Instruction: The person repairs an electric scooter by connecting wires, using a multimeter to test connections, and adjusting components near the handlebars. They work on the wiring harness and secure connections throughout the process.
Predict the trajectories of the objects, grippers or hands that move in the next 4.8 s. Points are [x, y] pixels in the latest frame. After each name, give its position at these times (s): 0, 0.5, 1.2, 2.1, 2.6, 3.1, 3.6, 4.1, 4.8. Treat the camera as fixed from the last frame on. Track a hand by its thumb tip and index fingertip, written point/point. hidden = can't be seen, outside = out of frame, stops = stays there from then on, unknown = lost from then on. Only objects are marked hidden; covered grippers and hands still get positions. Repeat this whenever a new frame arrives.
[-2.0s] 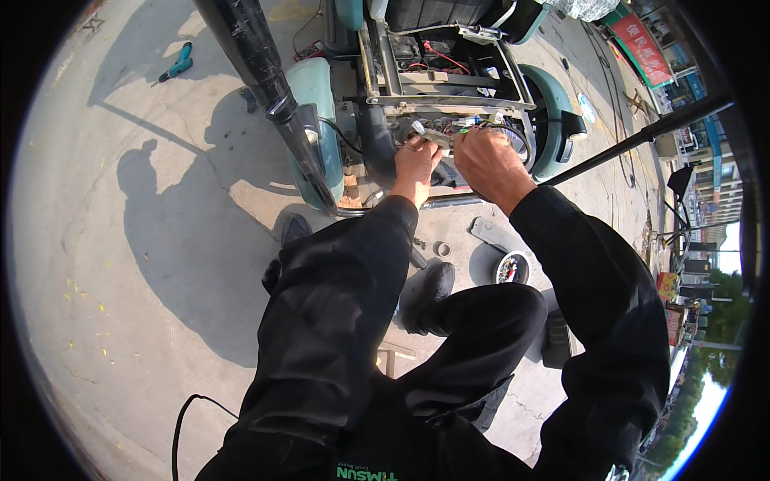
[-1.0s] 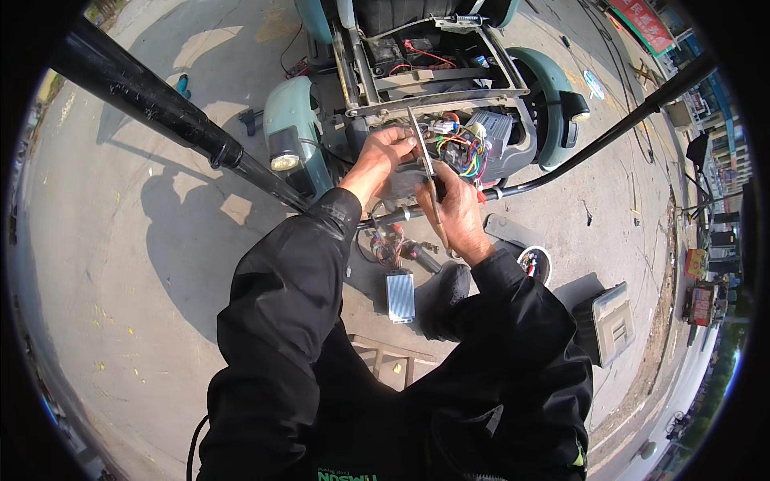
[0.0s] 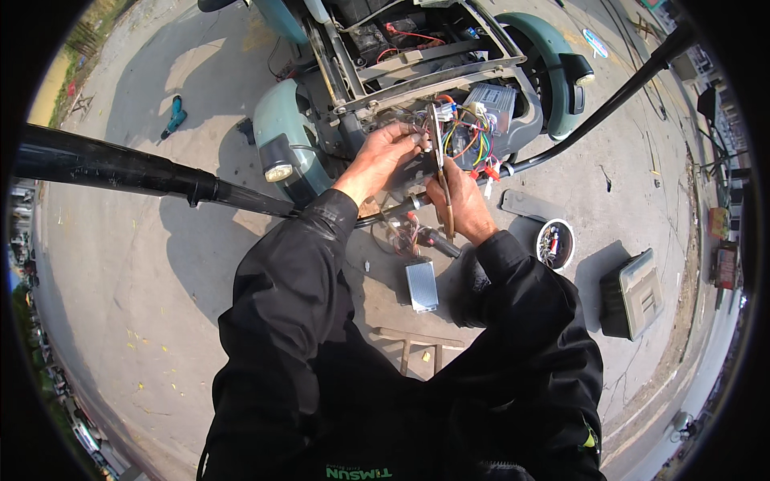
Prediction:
large metal scissors: [440, 168] [459, 151] [456, 151] [455, 155] [455, 153] [451, 163] [454, 166] [510, 232] [439, 310]
left hand: [416, 135]/[420, 132] [421, 129]/[420, 122] [421, 130]/[421, 122] [424, 133]/[432, 130] [425, 130]/[431, 126] [423, 132]/[431, 127] [425, 132]/[432, 129] [412, 128]/[415, 125] [394, 138]/[394, 134]
right hand: [425, 182]/[436, 175] [472, 169]/[480, 150] [469, 165]/[477, 157] [467, 171]/[477, 164] [463, 172]/[474, 163] [454, 177]/[467, 172] [447, 175]/[463, 174] [492, 223]/[496, 228] [534, 150]/[527, 151]

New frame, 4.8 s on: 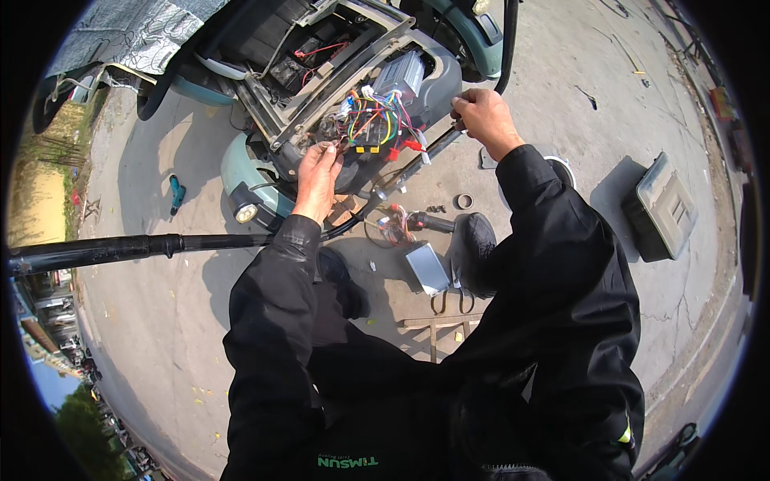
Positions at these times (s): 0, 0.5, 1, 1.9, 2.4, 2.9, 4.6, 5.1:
multicolored wiring harness with connectors: [378, 123] [378, 123] [375, 121] [369, 101] [363, 98] [370, 100] [371, 107] [367, 107]
left hand: [331, 148]/[331, 144] [317, 150]/[319, 149] [329, 144]/[336, 142] [325, 129]/[334, 123] [325, 128]/[335, 123] [328, 120]/[339, 114] [366, 132]/[371, 133] [365, 152]/[355, 147]
right hand: [456, 99]/[456, 104] [453, 128]/[461, 130] [371, 153]/[371, 155] [422, 70]/[417, 58] [381, 105]/[405, 105] [376, 135]/[383, 124] [387, 125]/[387, 129] [386, 125]/[383, 130]

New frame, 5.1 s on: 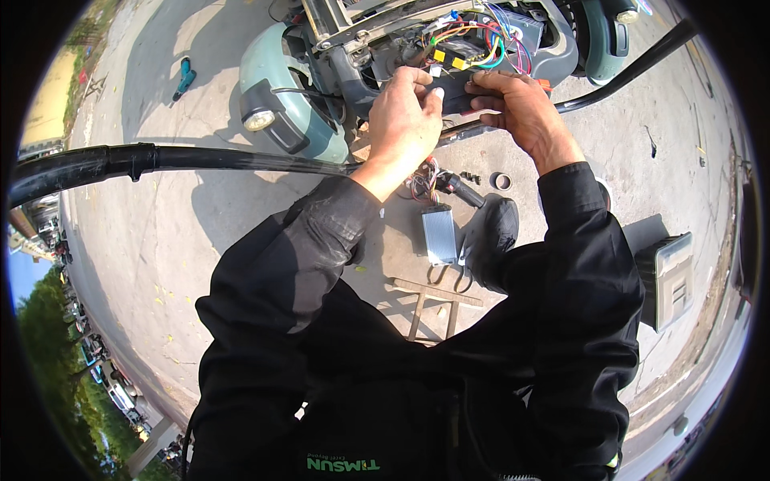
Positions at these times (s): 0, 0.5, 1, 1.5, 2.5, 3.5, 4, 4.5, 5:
left hand: [440, 94]/[428, 83] [435, 88]/[426, 84] [439, 81]/[430, 72] [419, 61]/[416, 56] [409, 77]/[410, 70] [432, 65]/[440, 66] [445, 61]/[447, 65] [430, 62]/[436, 65] [437, 71]/[435, 82]
right hand: [478, 74]/[470, 78] [481, 81]/[471, 85] [484, 86]/[473, 96] [493, 97]/[484, 103] [503, 86]/[496, 88] [459, 78]/[458, 76] [469, 78]/[467, 77] stops

